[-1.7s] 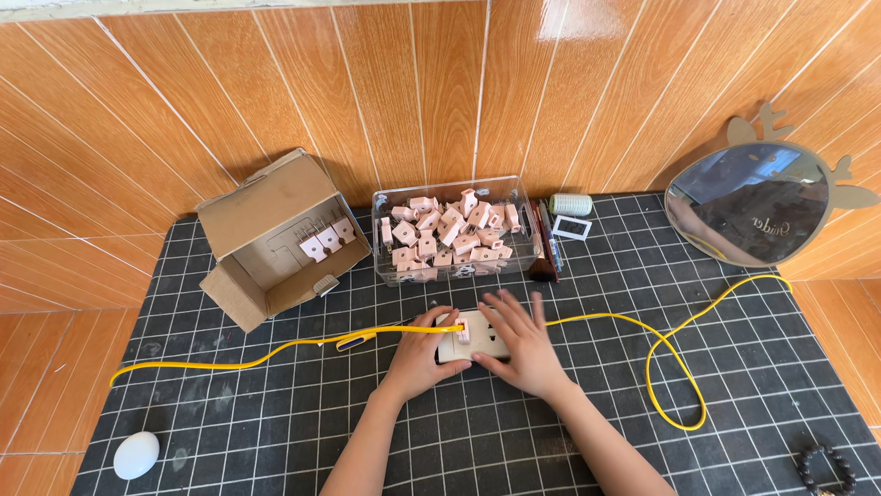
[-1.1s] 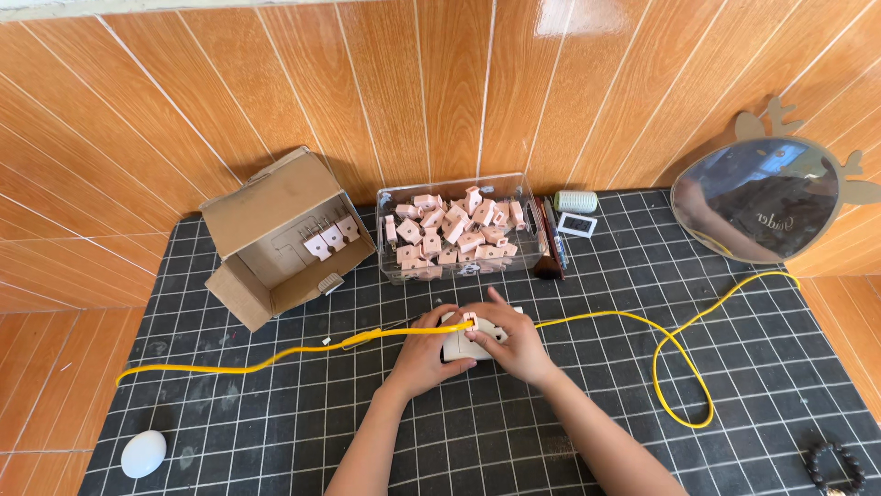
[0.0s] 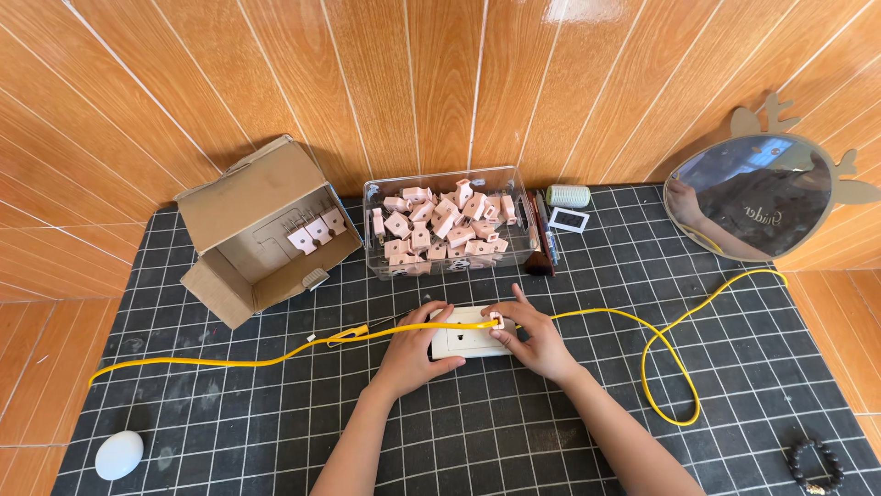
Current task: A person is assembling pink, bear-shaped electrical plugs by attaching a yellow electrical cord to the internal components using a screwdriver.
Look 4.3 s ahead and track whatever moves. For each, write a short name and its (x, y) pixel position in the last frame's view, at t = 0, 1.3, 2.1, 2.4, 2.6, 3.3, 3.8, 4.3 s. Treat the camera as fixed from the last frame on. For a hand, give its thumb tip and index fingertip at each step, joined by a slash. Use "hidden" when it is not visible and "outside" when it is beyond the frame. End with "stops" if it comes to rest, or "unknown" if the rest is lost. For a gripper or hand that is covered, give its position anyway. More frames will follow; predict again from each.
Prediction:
right hand: (489, 331)/(487, 316) (479, 355)/(489, 299) (479, 352)/(497, 286) (479, 353)/(485, 301) stops

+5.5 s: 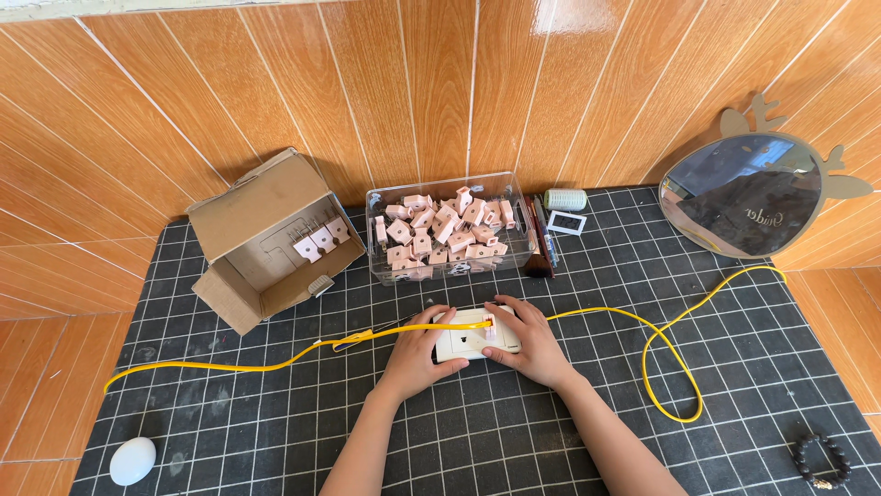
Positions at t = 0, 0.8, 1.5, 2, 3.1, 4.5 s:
right hand: (483, 353)/(487, 304) (483, 352)/(486, 304) (481, 349)/(499, 284) (482, 349)/(507, 281) (481, 348)/(497, 289) (478, 346)/(500, 282)

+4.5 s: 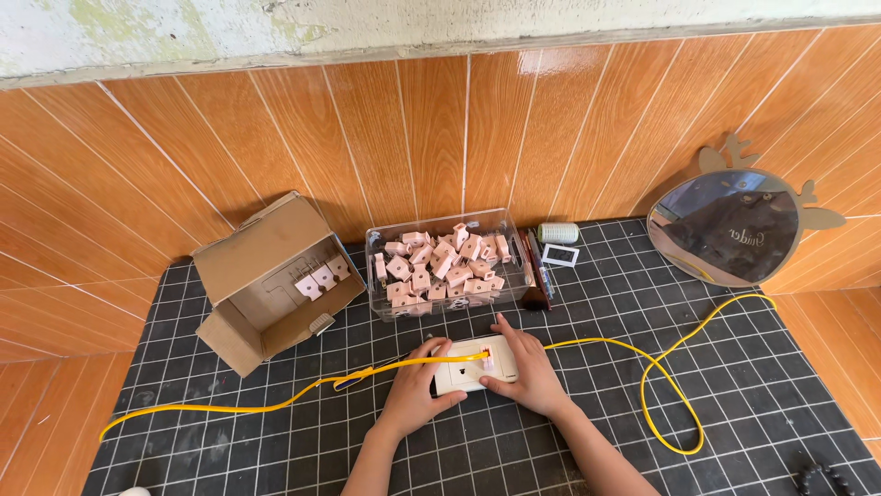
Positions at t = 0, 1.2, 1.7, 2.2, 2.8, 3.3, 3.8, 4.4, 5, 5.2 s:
right hand: (479, 381)/(498, 316) (481, 381)/(500, 315) (481, 382)/(494, 322) (481, 383)/(496, 320) (483, 381)/(487, 333) (484, 383)/(489, 333) (485, 385)/(494, 330) stops

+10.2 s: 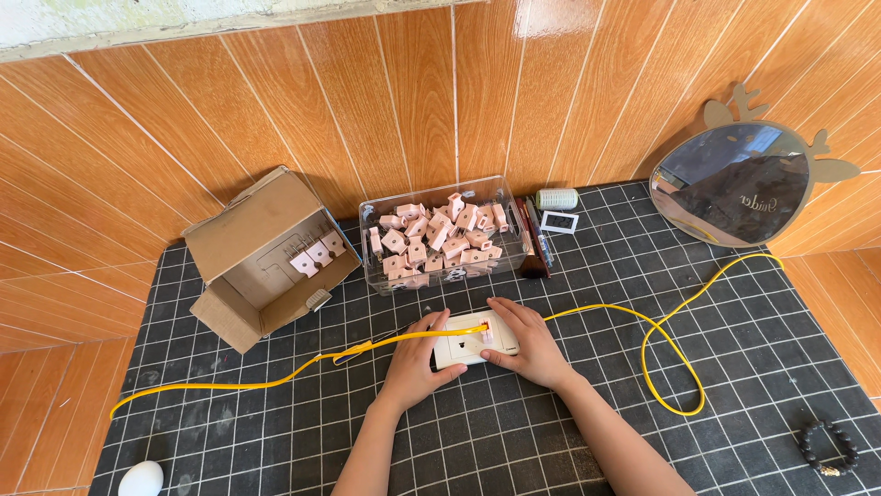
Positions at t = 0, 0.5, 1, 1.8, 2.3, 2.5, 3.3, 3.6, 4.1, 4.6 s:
right hand: (482, 355)/(489, 302) (483, 354)/(490, 301) (483, 354)/(488, 302) (483, 355)/(490, 301) (481, 355)/(505, 286) (482, 355)/(492, 298) (483, 354)/(487, 303) (483, 355)/(492, 296) (474, 355)/(508, 301) (479, 336)/(483, 308)

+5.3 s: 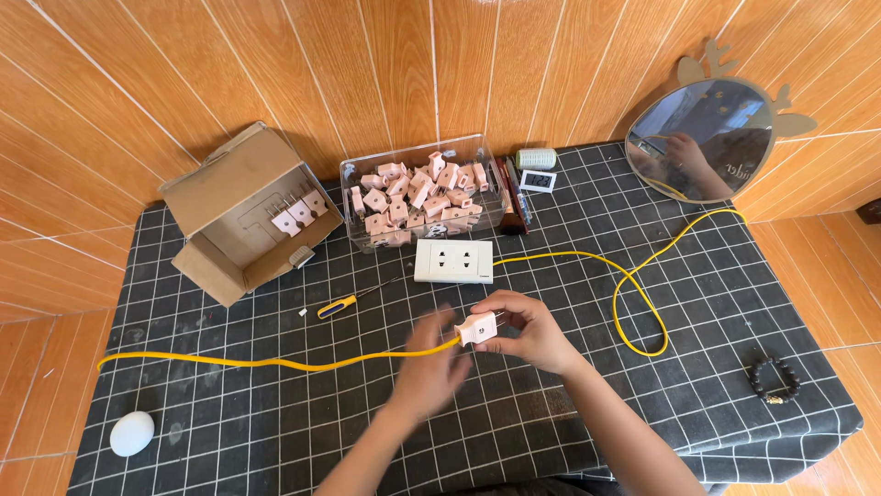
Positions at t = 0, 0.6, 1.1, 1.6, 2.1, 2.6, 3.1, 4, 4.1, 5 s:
pink plug with yellow cord: (479, 328) (464, 334) (462, 304) (467, 300) (462, 307) (464, 311) (473, 302) stops
white power socket box: (454, 262) (454, 262) (454, 262) (454, 262) (454, 260) (503, 251) (511, 248) stops
yellow and black screwdriver: (347, 302) (347, 302) (347, 302) (348, 290) (407, 278) (462, 269) (424, 286) (414, 307) stops
left hand: (465, 358)/(463, 332) (447, 356)/(449, 339) (443, 327)/(446, 326) (343, 297)/(354, 284) (426, 286)/(419, 257) (472, 284)/(471, 266) (425, 306)/(434, 279) (420, 327)/(421, 312) (421, 326)/(422, 312) (414, 318)/(418, 311)
right hand: (478, 349)/(473, 311) (473, 334)/(464, 320) (472, 304)/(459, 291) (482, 294)/(460, 281) (477, 300)/(453, 288) (476, 303)/(453, 290) (488, 296)/(464, 284) (486, 295)/(467, 279) (486, 295)/(467, 279) (477, 305)/(474, 282)

